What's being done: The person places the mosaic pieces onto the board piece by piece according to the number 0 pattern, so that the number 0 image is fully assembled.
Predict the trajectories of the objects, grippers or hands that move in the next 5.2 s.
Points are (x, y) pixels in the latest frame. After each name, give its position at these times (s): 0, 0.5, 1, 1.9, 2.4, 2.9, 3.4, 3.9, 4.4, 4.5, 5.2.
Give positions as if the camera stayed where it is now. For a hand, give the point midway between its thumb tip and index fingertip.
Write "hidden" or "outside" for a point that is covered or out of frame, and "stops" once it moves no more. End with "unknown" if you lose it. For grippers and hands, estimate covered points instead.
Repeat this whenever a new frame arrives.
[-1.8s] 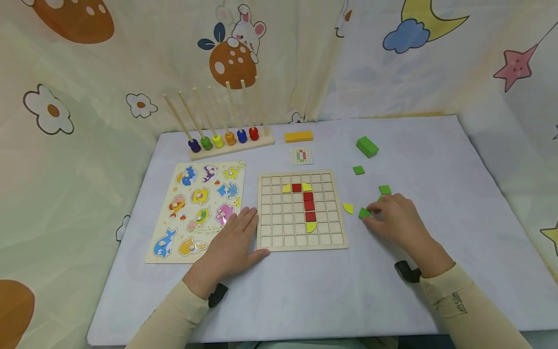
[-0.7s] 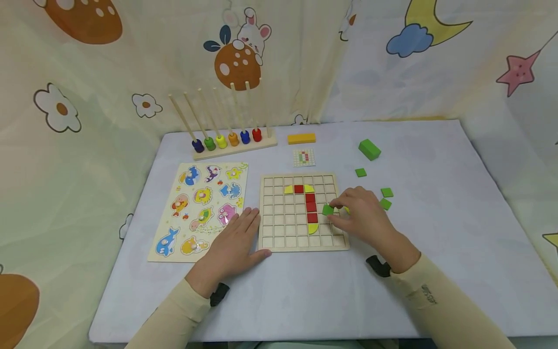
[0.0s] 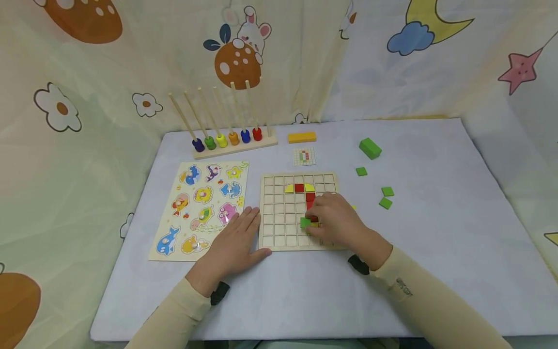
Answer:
right hand: (308, 227) (306, 230) (305, 231) (319, 218) (348, 195) (360, 199) (358, 208) (356, 212) stops

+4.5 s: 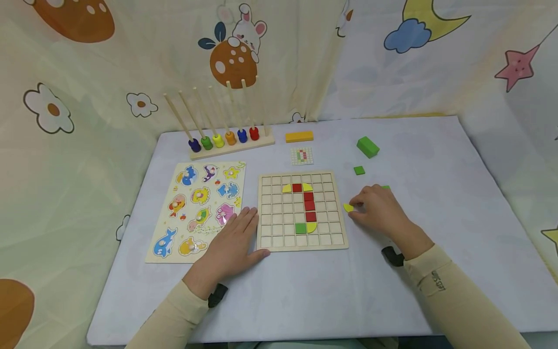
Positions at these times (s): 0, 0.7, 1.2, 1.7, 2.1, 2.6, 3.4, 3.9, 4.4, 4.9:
yellow quarter-circle tile: (349, 207) (345, 207) (325, 206) (300, 213) (290, 222) (288, 226) stops
right hand: (354, 212) (351, 211) (330, 209) (304, 217) (294, 225) (292, 230) (292, 231) (298, 225) (326, 204) (361, 194)

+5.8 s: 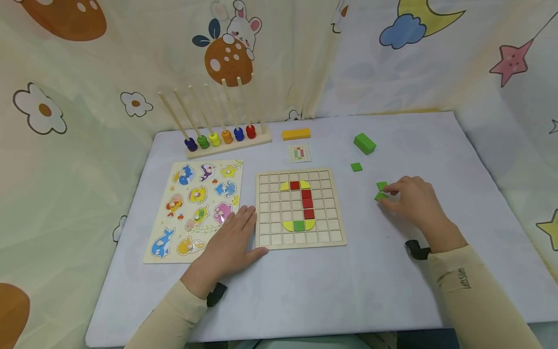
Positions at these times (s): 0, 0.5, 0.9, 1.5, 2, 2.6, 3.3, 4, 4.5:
green square tile: (380, 197) (381, 198) (380, 198) (373, 192) (341, 185) (298, 184) (285, 193) stops
right hand: (386, 197) (387, 200) (387, 201) (380, 196) (347, 188) (303, 187) (289, 196) (289, 197) (298, 187)

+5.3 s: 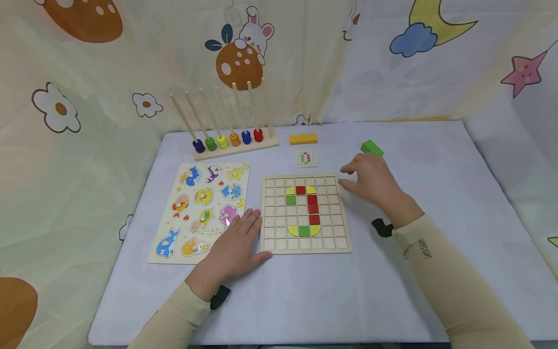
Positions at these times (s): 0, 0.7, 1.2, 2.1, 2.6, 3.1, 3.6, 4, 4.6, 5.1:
green square tile: (389, 194) (389, 194) (389, 194) (389, 194) (379, 189) (353, 187) (330, 192) (312, 196) (297, 203) (292, 207)
right hand: (344, 178) (382, 181) (391, 190) (393, 195) (383, 191) (356, 189) (332, 193) (313, 197) (297, 205) (292, 208)

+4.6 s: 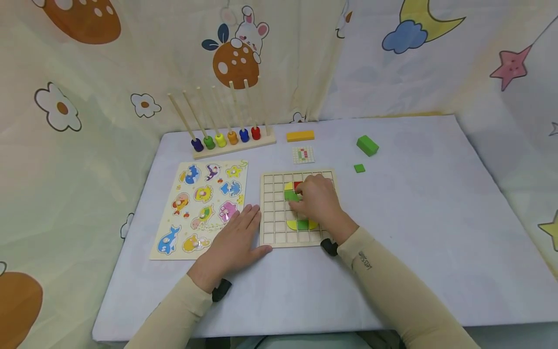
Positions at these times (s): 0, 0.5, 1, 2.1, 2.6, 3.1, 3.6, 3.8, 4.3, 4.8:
right hand: (295, 200) (291, 203) (291, 205) (316, 178) (355, 158) (368, 154) (366, 160) (364, 164) (363, 168) (365, 169)

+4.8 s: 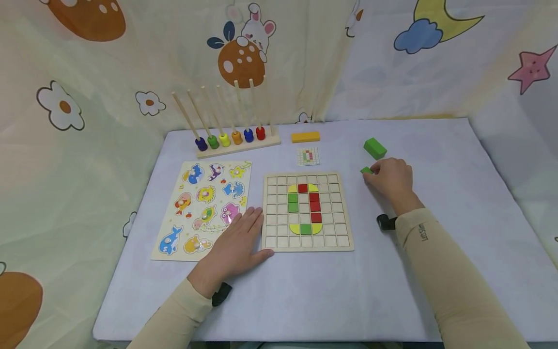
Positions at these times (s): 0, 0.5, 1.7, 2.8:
green square tile: (366, 171) (361, 170) (301, 204) (294, 218)
right hand: (372, 173) (367, 171) (306, 208) (298, 221)

